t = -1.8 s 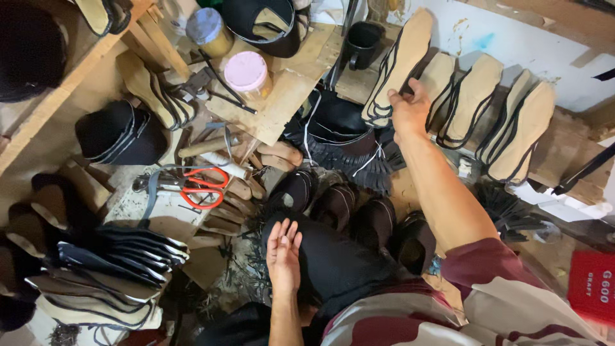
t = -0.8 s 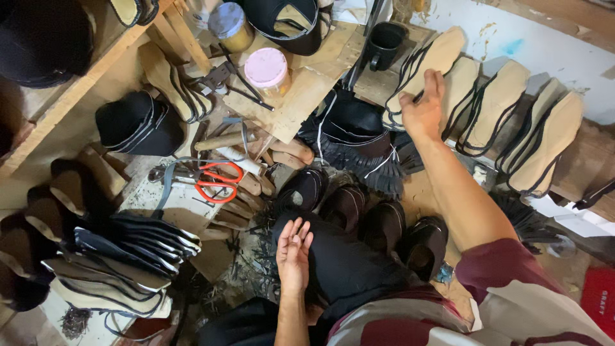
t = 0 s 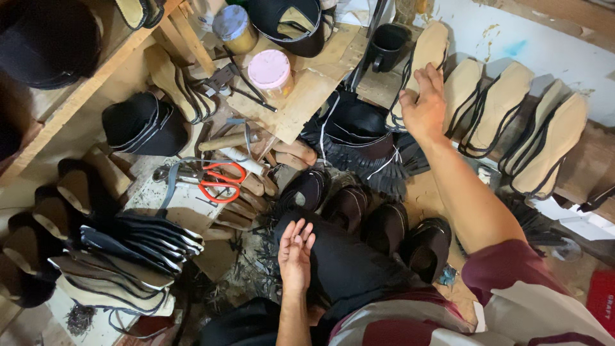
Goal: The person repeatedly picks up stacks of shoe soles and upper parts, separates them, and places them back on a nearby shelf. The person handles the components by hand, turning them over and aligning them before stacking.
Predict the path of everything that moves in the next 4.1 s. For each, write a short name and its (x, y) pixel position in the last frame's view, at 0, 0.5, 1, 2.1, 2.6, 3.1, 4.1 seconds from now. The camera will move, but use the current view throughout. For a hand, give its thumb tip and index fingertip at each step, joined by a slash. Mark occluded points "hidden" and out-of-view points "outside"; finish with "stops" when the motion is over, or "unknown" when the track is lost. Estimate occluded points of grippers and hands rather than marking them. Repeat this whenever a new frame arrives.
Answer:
stack of beige insoles with black undersides: (144, 243) (144, 243) (107, 248) (170, 237) (227, 282) (242, 268) (264, 243)
left hand: (296, 238)/(294, 222) (292, 232)/(289, 218) (245, 285)/(242, 272) (224, 296)/(185, 292) (256, 276)/(253, 252) (271, 275)/(268, 252) (286, 250)/(286, 232)
right hand: (404, 92)/(416, 71) (302, 176)/(296, 164) (159, 247)/(152, 207) (234, 232)/(222, 191) (286, 265)/(273, 244) (295, 265)/(284, 246) (317, 234)/(309, 204)

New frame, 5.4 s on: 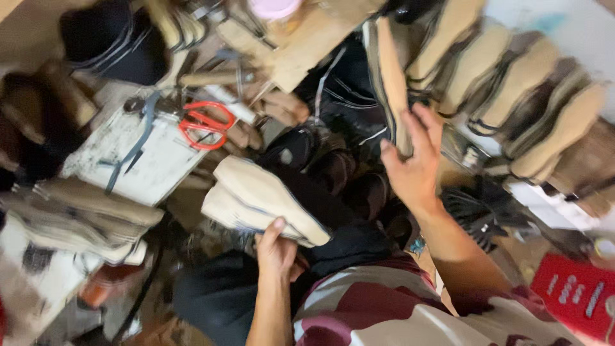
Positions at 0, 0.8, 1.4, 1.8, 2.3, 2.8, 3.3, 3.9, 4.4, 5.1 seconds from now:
stack of beige insoles with black undersides: (261, 202) (259, 203) (265, 193) (272, 187) (265, 209) (273, 200) (275, 184) (298, 176) (303, 186) (565, 101)
left hand: (281, 222)/(274, 202) (276, 221)/(269, 202) (272, 203)/(272, 181) (274, 202)/(268, 185) (278, 211)/(275, 194) (276, 206)/(283, 180) (256, 199)/(282, 173) (260, 197)/(287, 176) (300, 215)/(319, 190) (305, 214)/(314, 193)
right hand: (388, 144)/(406, 116) (425, 92)/(438, 67) (328, 173)/(325, 153) (321, 190)/(318, 166) (412, 131)/(427, 114) (486, 74)/(507, 55) (311, 216)/(312, 186) (334, 194)/(341, 162) (334, 223)/(333, 192) (537, 102)/(570, 95)

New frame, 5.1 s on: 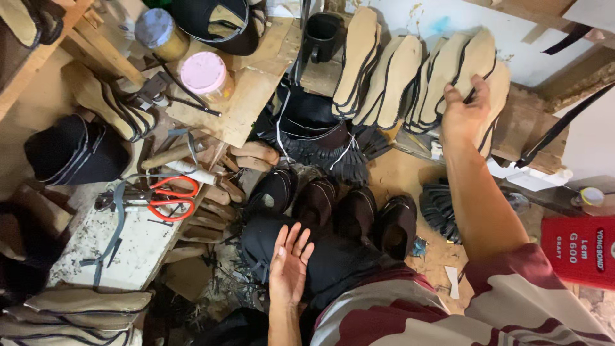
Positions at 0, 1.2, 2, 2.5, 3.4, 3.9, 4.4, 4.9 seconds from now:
stack of beige insoles with black undersides: (471, 82) (260, 214) (329, 87) (345, 39) hidden hidden hidden hidden
stack of beige insoles with black trim: (77, 317) (77, 317) (77, 317) (77, 317) (64, 280) (53, 262) (66, 264) outside
long gray strip: (119, 221) (119, 221) (119, 221) (119, 221) (119, 221) (119, 221) (119, 221) outside
left hand: (281, 248)/(287, 225) (246, 218)/(235, 199) (225, 240)/(218, 217) (233, 254)/(231, 234) (58, 298)/(30, 335) (85, 246)/outside (96, 245)/(13, 265) outside
right hand: (449, 89)/(474, 75) (307, 231)/(300, 207) (342, 134)/(347, 112) (345, 77)/(356, 62) (269, 250)/(263, 245) (265, 243)/(260, 239) (272, 249)/(266, 246) (256, 249)/(242, 234)

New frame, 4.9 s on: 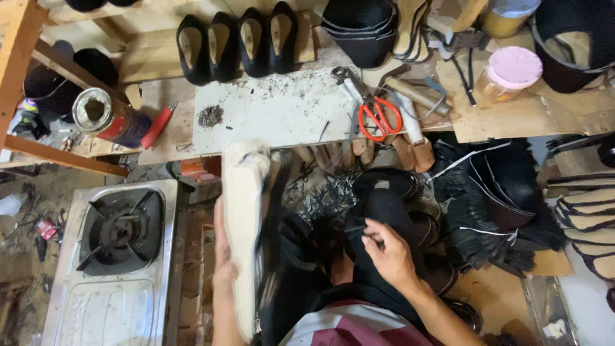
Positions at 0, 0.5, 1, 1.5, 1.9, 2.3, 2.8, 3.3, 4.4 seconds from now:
stack of beige insoles with black trim: (252, 235) (163, 263) (71, 291) (141, 281) (191, 273) (236, 267) (314, 244) (331, 257) (330, 212)
long gray strip: (262, 179) (157, 288) (246, 282) (290, 232) hidden hidden hidden hidden hidden
left hand: (243, 267)/(222, 196) outside outside/(82, 332) unknown
right hand: (364, 239)/(367, 219) outside (251, 343)/(229, 307) (260, 274)/(252, 249) unknown

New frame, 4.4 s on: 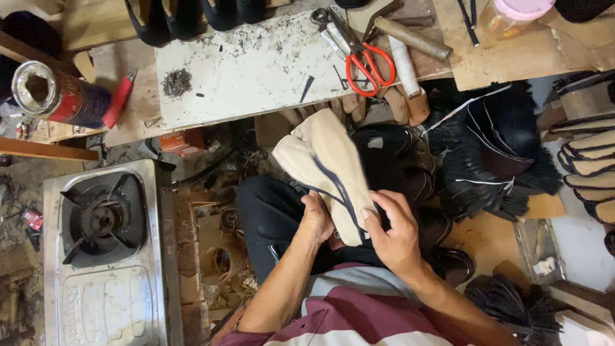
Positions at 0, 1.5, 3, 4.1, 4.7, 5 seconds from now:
stack of beige insoles with black trim: (325, 173) (354, 195) (359, 206) (368, 191) (343, 201) (346, 204)
left hand: (308, 193)/(341, 175) (347, 195)/(354, 190) (364, 214)/(371, 202) (357, 204)/(362, 182) (345, 212)/(353, 186) (346, 213)/(355, 188)
right hand: (367, 213)/(372, 194) (393, 227)/(409, 197) (533, 275)/(560, 265) (397, 227)/(405, 208) (554, 194)/(600, 188) (605, 140)/outside

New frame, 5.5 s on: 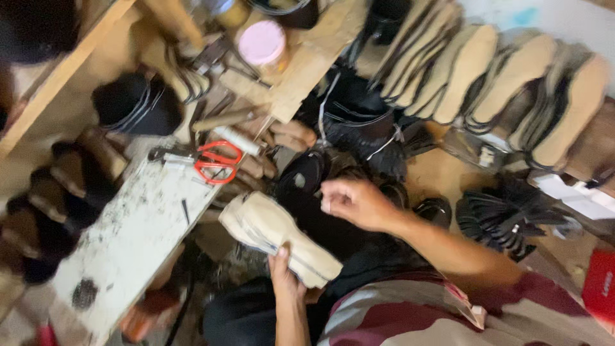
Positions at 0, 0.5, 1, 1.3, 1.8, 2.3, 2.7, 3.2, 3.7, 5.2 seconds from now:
stack of beige insoles with black trim: (279, 238) (285, 215) (284, 220) (288, 226) (284, 245) (283, 247) (300, 239) (291, 241) (280, 242) (296, 228)
left hand: (286, 247)/(281, 228) (291, 238)/(282, 217) (296, 234)/(293, 215) (299, 242)/(292, 225) (305, 263)/(285, 245) (301, 268)/(287, 250) (311, 268)/(303, 246) (291, 256)/(310, 236) (284, 253)/(292, 233) (309, 239)/(302, 220)
right hand: (330, 203)/(328, 183) (328, 215)/(321, 201) (324, 220)/(315, 213) (321, 235)/(314, 219) (356, 202)/(354, 184) (552, 131)/(568, 118) (530, 134)/(529, 127) (428, 149)/(434, 132) (488, 142)/(515, 124) (358, 215)/(361, 188)

